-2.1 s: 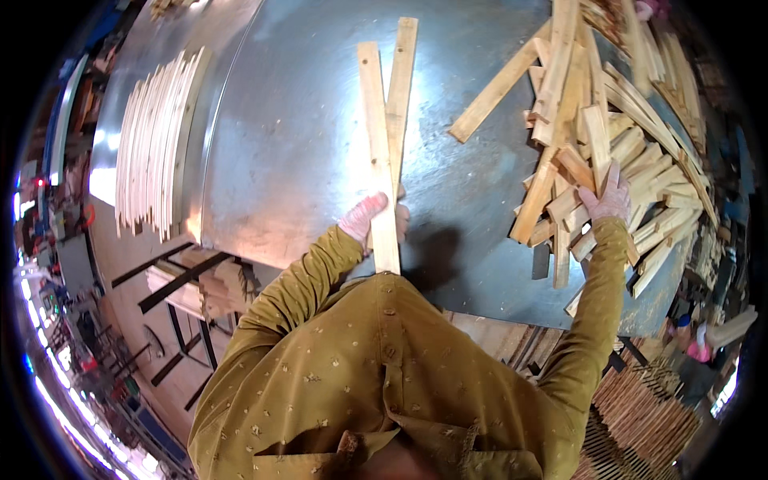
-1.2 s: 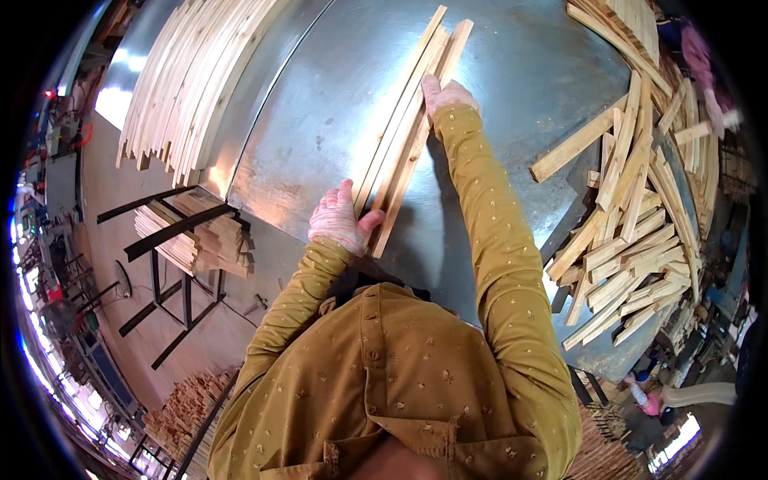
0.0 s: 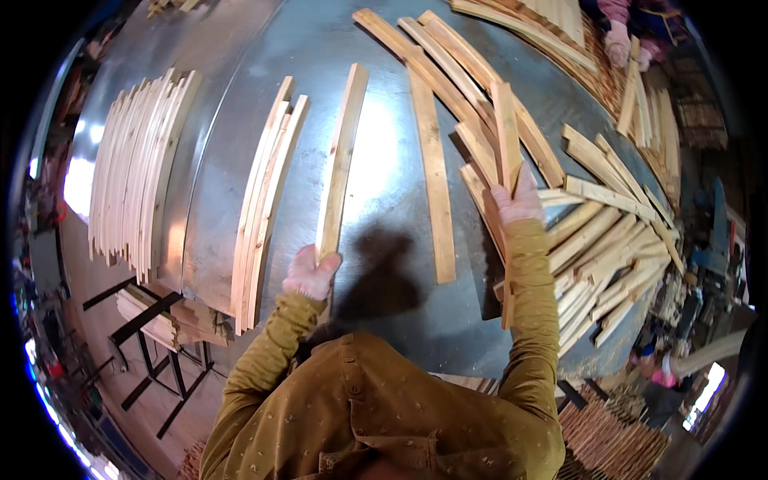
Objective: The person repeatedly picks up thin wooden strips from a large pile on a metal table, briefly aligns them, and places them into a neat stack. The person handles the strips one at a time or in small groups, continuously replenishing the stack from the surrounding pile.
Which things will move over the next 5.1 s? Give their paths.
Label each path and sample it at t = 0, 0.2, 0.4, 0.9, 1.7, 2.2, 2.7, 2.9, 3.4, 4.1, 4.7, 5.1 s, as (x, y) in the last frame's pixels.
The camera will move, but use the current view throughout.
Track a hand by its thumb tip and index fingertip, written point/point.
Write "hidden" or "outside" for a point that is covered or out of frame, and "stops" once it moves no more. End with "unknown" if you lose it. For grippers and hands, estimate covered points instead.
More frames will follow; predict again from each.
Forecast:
knotty wooden strip: (340, 168) (307, 167) (286, 171) (275, 208) (275, 208) (275, 208) hidden hidden hidden hidden hidden hidden
pair of tan wooden strips: (509, 186) (518, 145) (509, 133) (591, 223) (398, 201) (364, 199) (288, 210) stops
curved yellowish wooden strip: hidden hidden hidden (591, 178) (337, 200) (336, 212) (203, 230) (277, 224) (203, 190) (191, 224) stops
long flat wooden strip: (433, 174) (433, 174) (433, 174) (433, 174) (433, 174) (433, 174) (433, 174) (433, 174) (433, 174) (433, 174) (427, 152) (422, 177)
curved tan wooden strip: (426, 70) (426, 70) (426, 70) (426, 70) (426, 70) (426, 70) (426, 70) (426, 70) (417, 73) (420, 98) (352, 181) (305, 189)
left hand: (335, 258)/(328, 248) (293, 272)/(273, 258) (274, 267)/(228, 244) (341, 259)/(311, 218) (334, 258)/(341, 256) (353, 277)/(354, 272) (237, 307)/(246, 299) (309, 319)/(305, 305) (187, 254)/(173, 247) (375, 252)/(375, 233) (347, 241)/(336, 228) (300, 261)/(274, 235)
right hand: (495, 182)/(526, 159) (503, 105)/(532, 90) (493, 113)/(524, 91) (609, 164)/(613, 131) (376, 233)/(396, 212) (352, 208)/(373, 193) (282, 221)/(318, 189) (285, 262)/(286, 236) (429, 128)/(463, 100) (454, 163)/(484, 143) (424, 244)/(439, 219) (437, 232)/(412, 216)

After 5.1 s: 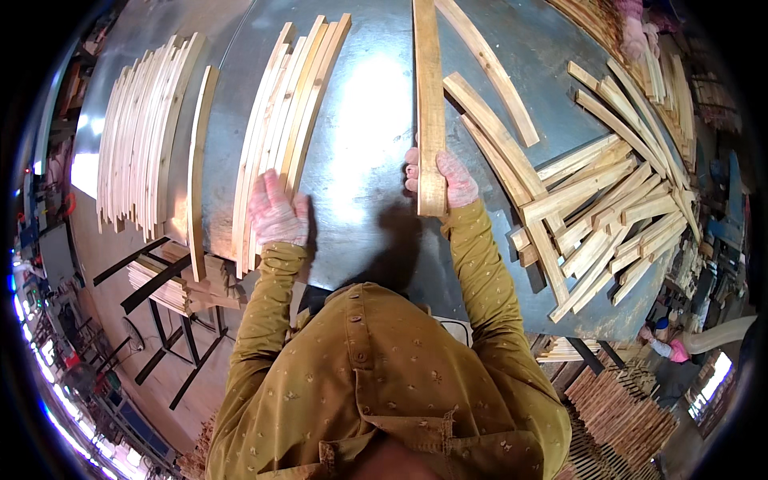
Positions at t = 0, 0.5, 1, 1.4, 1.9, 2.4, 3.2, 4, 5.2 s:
long flat wooden strip: (430, 106) (384, 114) (399, 111) (304, 130) hidden hidden hidden (300, 144) (300, 144)
curved tan wooden strip: (310, 120) (299, 139) (299, 139) hidden hidden hidden hidden hidden hidden
broad wooden strip: (504, 144) (491, 131) (471, 95) (442, 139) (558, 302) (557, 374) hidden hidden hidden
slender pale wooden strip: hidden hidden hidden hidden hidden hidden (553, 269) (376, 166) (411, 227)
left hand: (305, 193)/(278, 167) (341, 166)/(379, 184) (345, 228)/(342, 223) (287, 178)/(274, 155) (559, 315)/(571, 289) (563, 213)/(582, 189) (557, 256)/(560, 233) (359, 230)/(378, 229) (396, 253)/(380, 242)
right hand: (446, 153)/(421, 142) (492, 169)/(523, 133) (458, 132)/(480, 73) (464, 228)/(483, 205) (474, 344)/(503, 349) (540, 365)/(537, 367) (601, 367)/(607, 365) (540, 187)/(555, 170) (509, 272)/(543, 251)

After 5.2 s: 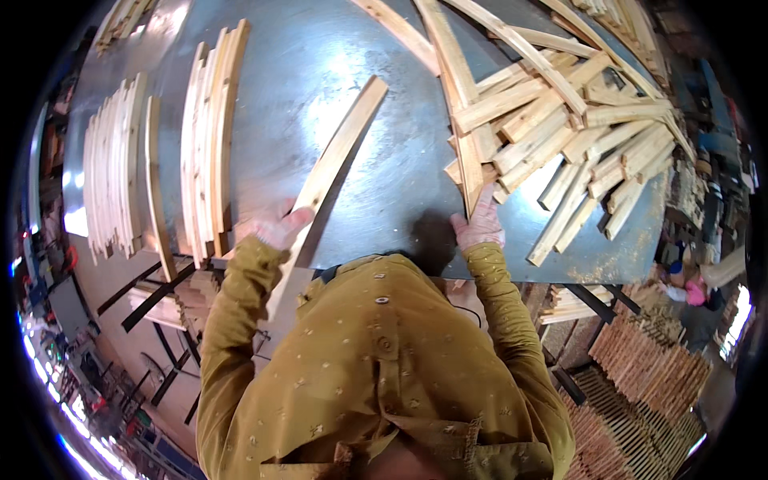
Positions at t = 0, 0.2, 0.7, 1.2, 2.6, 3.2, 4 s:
curved pale wooden strip: (398, 29) (398, 29) (398, 29) (358, 7) (226, 134) stops
slender pale wooden strip: (322, 180) (338, 155) (322, 127) (253, 135) (152, 159) (157, 186) (157, 186)
slender tan wooden strip: (460, 114) (415, 128) (306, 89) (264, 117) (169, 153) (166, 183) (166, 183)
reddish-edged wooden strip: (454, 60) (454, 60) (454, 60) (454, 60) (454, 60) (394, 47) (321, 105)
arched pale wooden strip: (522, 46) (522, 46) (522, 46) (522, 46) (522, 46) (522, 46) (447, 61)
left hand: (314, 210)/(307, 206) (337, 170)/(324, 168) (323, 176)/(299, 160) (266, 213)/(237, 198) (169, 207)/(158, 206) (308, 143)/(294, 117) (315, 129)/(334, 135)
right hand: (459, 213)/(491, 182) (413, 232)/(443, 193) (364, 120)/(377, 96) (403, 63)/(418, 38) (314, 144)/(325, 112) (416, 84)/(425, 81) (460, 80)/(447, 87)

